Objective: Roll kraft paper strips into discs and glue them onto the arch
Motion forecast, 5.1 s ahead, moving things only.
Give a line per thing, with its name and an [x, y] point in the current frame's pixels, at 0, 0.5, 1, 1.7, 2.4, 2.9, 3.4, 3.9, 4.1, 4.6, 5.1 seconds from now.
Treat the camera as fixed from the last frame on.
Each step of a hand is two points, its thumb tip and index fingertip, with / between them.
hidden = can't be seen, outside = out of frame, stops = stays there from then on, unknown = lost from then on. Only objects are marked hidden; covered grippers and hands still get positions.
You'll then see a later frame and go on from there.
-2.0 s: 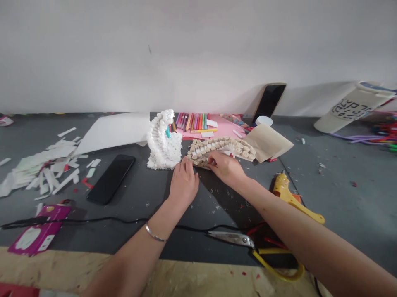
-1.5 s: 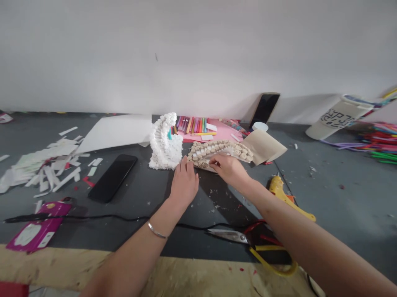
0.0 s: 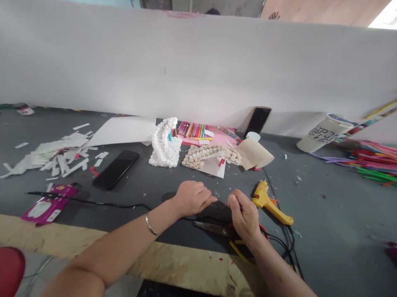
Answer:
kraft paper roll: [254, 153] [254, 153] [254, 153] [254, 153] [254, 153] [250, 150] [274, 214] [258, 208] [259, 212] [254, 226] [258, 232]
left hand: [217, 200]/[204, 200] [214, 194]/[203, 196] [211, 189]/[204, 194] [211, 185]/[202, 190] [210, 178]/[210, 180] [207, 204]/[196, 218] [244, 236]/[264, 213] [242, 204]/[240, 189] [228, 184]/[226, 194] [216, 180]/[205, 195] [207, 180]/[199, 188]
right hand: [231, 195]/[230, 206] [233, 193]/[231, 190] [233, 191]/[229, 187] [230, 188]/[224, 184] [286, 199]/[281, 194] [252, 160]/[261, 145] [300, 211]/[287, 191] [265, 217]/[244, 190] [273, 215]/[246, 194] [272, 212]/[231, 216] [276, 214]/[234, 211]

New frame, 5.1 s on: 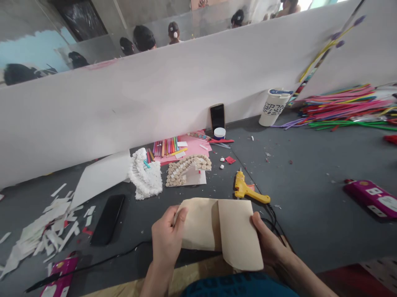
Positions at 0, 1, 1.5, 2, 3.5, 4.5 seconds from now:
kraft paper roll: [239, 233] [242, 233] [257, 218] [216, 213] [220, 213] [222, 226]
stack of kraft paper sheets: hidden hidden [165, 206] [192, 200] [199, 202] [179, 208]
left hand: [185, 209]/[184, 215] [172, 202]/[173, 205] [157, 194]/[158, 198] [189, 189]/[195, 193] [195, 193]/[196, 209] [172, 193]/[172, 197]
right hand: [251, 209]/[222, 216] [243, 218]/[235, 193] [273, 208]/[255, 174] [223, 202]/[204, 185] [235, 188]/[220, 180] [223, 208]/[225, 187]

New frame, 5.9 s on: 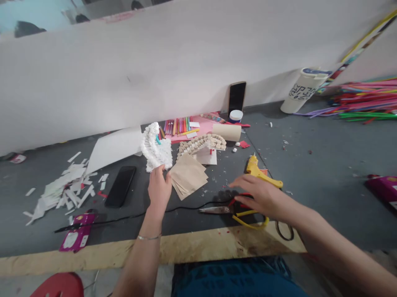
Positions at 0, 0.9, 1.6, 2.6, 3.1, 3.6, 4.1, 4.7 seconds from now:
single kraft paper sheet: hidden [187, 170] [210, 183] [231, 196] [229, 195] [230, 188] [225, 177] [228, 196]
scissors with red and yellow handles: [231, 210] [236, 211] [239, 221] stops
left hand: [170, 173]/[167, 166] [173, 161]/[171, 161] [202, 167]/[198, 167] [212, 196]/[217, 194] [209, 196]/[215, 195] [227, 194]/[224, 175] [218, 175]/[214, 170] [211, 195]/[218, 198]
right hand: [237, 195]/[230, 188] [246, 212]/[240, 203] [244, 190]/[239, 168] [248, 187]/[233, 189] [245, 190]/[237, 193] [242, 189]/[244, 194] [242, 181]/[242, 183] [242, 190]/[237, 192]

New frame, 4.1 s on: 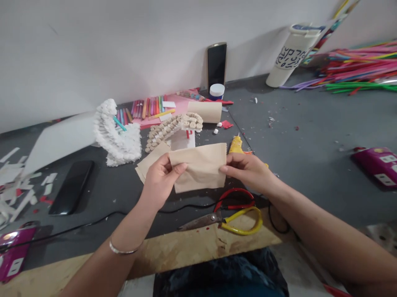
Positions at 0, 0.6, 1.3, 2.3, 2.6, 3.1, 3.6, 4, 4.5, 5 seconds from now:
stack of kraft paper sheets: [152, 163] [152, 163] [152, 163] [152, 163] [152, 163] [152, 163] [152, 163] [140, 163] [140, 172] [140, 172]
single kraft paper sheet: [198, 167] [204, 190] [199, 177] [198, 173] [198, 173] [202, 172] [196, 173] [196, 174] [202, 172] [191, 161]
left hand: [187, 165]/[186, 158] [183, 191]/[192, 193] [184, 186]/[189, 185] [186, 177]/[176, 186] [186, 177]/[176, 183] [194, 191]/[202, 181] [184, 190]/[191, 179] [151, 183]/[159, 171] [200, 173]/[198, 168] [185, 167]/[187, 165]
right hand: [219, 170]/[221, 172] [220, 180]/[215, 183] [221, 178]/[213, 179] [214, 171]/[223, 177] [214, 171]/[224, 176] [215, 168]/[217, 168] [210, 181]/[208, 183] [213, 179]/[205, 182] [213, 175]/[210, 177] [237, 168]/[240, 155]

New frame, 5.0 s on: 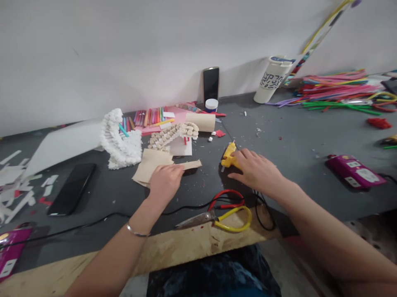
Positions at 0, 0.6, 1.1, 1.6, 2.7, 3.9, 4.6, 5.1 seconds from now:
single kraft paper sheet: [188, 165] [178, 163] [191, 166] [187, 171] [198, 161] [186, 160] [152, 161] [153, 162]
yellow hot glue gun: [231, 157] [243, 139] [237, 139] stops
scissors with red and yellow handles: [212, 216] [212, 216] [212, 216] [212, 216] [212, 216] [212, 216] [233, 194] [200, 193]
left hand: [182, 170]/[185, 168] [171, 167]/[172, 167] [184, 172]/[186, 168] [181, 172]/[179, 176] [181, 159]/[183, 155] [187, 158]/[189, 157] [146, 157]/[152, 152] [148, 157]/[154, 153]
right hand: [229, 172]/[232, 160] [254, 146]/[255, 140] [213, 162]/[210, 152] [200, 171]/[199, 173] [203, 158]/[205, 160] [211, 172]/[211, 169] [234, 214]/[214, 201] [202, 186]/[190, 207]

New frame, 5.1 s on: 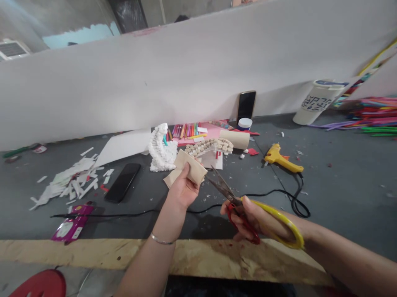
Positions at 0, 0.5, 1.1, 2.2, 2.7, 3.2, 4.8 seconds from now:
single kraft paper sheet: [191, 167] [197, 169] [202, 170] [208, 173] [210, 175] [209, 178] [228, 179]
scissors with red and yellow handles: [237, 204] [233, 198] [233, 200] [235, 196] [235, 193] [232, 196] [289, 169]
left hand: [188, 163]/[192, 160] [196, 165]/[198, 162] [201, 166]/[202, 164] [217, 174]/[212, 167] [222, 177]/[219, 170] [215, 172]/[214, 169] [234, 178]/[230, 173]
right hand: [241, 196]/[224, 215] [237, 187]/[219, 213] [240, 196]/[222, 215] [243, 191]/[226, 215] [242, 186]/[224, 209] [241, 190]/[231, 206] [289, 178]/[298, 170]

